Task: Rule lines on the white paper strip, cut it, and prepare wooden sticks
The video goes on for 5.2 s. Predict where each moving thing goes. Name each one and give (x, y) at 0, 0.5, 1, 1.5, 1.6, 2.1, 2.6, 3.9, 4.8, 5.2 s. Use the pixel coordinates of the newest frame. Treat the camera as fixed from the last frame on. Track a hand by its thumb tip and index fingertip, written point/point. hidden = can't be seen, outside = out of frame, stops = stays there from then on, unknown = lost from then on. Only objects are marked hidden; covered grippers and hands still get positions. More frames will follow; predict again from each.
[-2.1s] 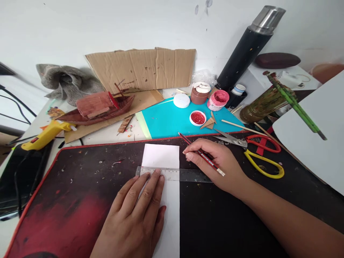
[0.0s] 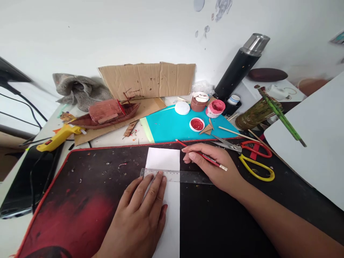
red pencil: (202, 155) (206, 150) (201, 149) (182, 159) (175, 159) (169, 161) (168, 162) (177, 165) (192, 167) (204, 169)
right hand: (189, 152)/(183, 154) (202, 134)/(190, 157) (194, 136)/(187, 152) (171, 148)/(170, 162) (161, 152)/(164, 164) (155, 156)/(159, 169) (156, 158)/(160, 173) (165, 162)/(169, 176) (178, 163)/(183, 177) (190, 164)/(192, 178)

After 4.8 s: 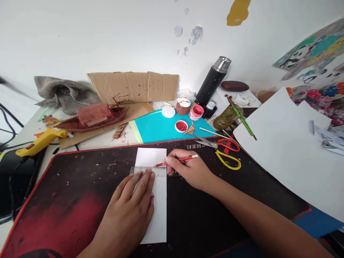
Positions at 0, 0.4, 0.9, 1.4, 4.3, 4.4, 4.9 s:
red pencil: (176, 161) (186, 161) (194, 157) (176, 142) (177, 149) stops
clear plastic ruler: (161, 171) (162, 171) (163, 171) (164, 179) (169, 190) stops
left hand: (153, 193)/(156, 175) (153, 193)/(155, 174) (153, 193)/(155, 174) (151, 193)/(157, 177) (147, 229)/(159, 204) (151, 218)/(160, 195) (137, 209)/(156, 191)
right hand: (164, 157)/(168, 170) (174, 158)/(176, 170) (185, 151)/(182, 162) (168, 135)/(164, 145) (168, 148)/(163, 151) stops

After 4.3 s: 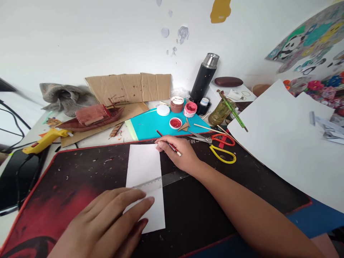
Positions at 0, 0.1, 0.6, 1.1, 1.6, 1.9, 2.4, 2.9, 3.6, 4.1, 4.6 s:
clear plastic ruler: (160, 182) (159, 181) (160, 182) (160, 182) (163, 181) (161, 175) (160, 170) (159, 166) stops
left hand: (137, 217)/(149, 194) (140, 207)/(151, 186) (130, 200)/(149, 184) (138, 194)/(150, 181) (137, 193)/(152, 181) (145, 189)/(153, 176) (147, 194)/(150, 177) (148, 192)/(147, 174) stops

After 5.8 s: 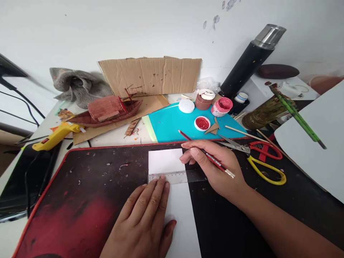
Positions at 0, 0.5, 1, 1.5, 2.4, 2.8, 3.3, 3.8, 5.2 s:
red pencil: (206, 154) (193, 166) (190, 165) (190, 166) (190, 165) (190, 165) (190, 165) (190, 165) (204, 158)
right hand: (191, 148)/(182, 148) (179, 158)/(173, 174) (174, 157)/(173, 174) (174, 158)/(173, 176) (173, 159)/(173, 176) (174, 158)/(173, 175) (174, 159)/(173, 176) (174, 159)/(173, 175) (190, 146)/(189, 167)

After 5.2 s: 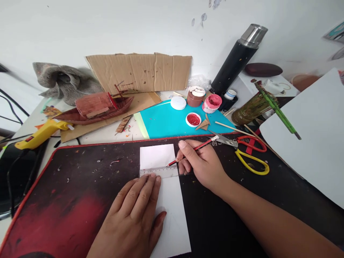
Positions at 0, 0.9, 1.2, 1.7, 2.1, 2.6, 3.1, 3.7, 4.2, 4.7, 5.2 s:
right hand: (178, 140)/(179, 160) (178, 139)/(179, 158) (178, 138)/(179, 158) (175, 145)/(174, 163) (172, 149)/(171, 165) (176, 143)/(176, 162) (179, 139)/(179, 158) (178, 139)/(179, 158) (178, 139)/(179, 158) (180, 137)/(181, 157) (182, 135)/(182, 156)

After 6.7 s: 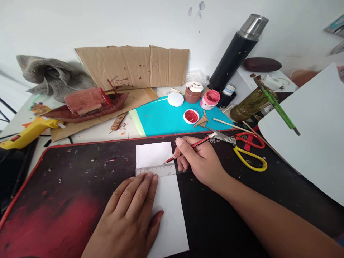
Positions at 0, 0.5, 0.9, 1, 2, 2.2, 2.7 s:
clear plastic ruler: (171, 169) (171, 169) (170, 169) (171, 170) (177, 177) (175, 178) (168, 192)
left hand: (160, 207)/(160, 178) (159, 206)/(160, 178) (155, 205)/(158, 179) (154, 205)/(158, 180) (171, 237)/(189, 229) (170, 237)/(190, 227) (172, 245)/(192, 232)
right hand: (176, 137)/(176, 157) (175, 138)/(176, 156) (181, 136)/(175, 153) (181, 137)/(175, 153) (183, 138)/(175, 151) (180, 140)/(173, 153) (187, 137)/(178, 152)

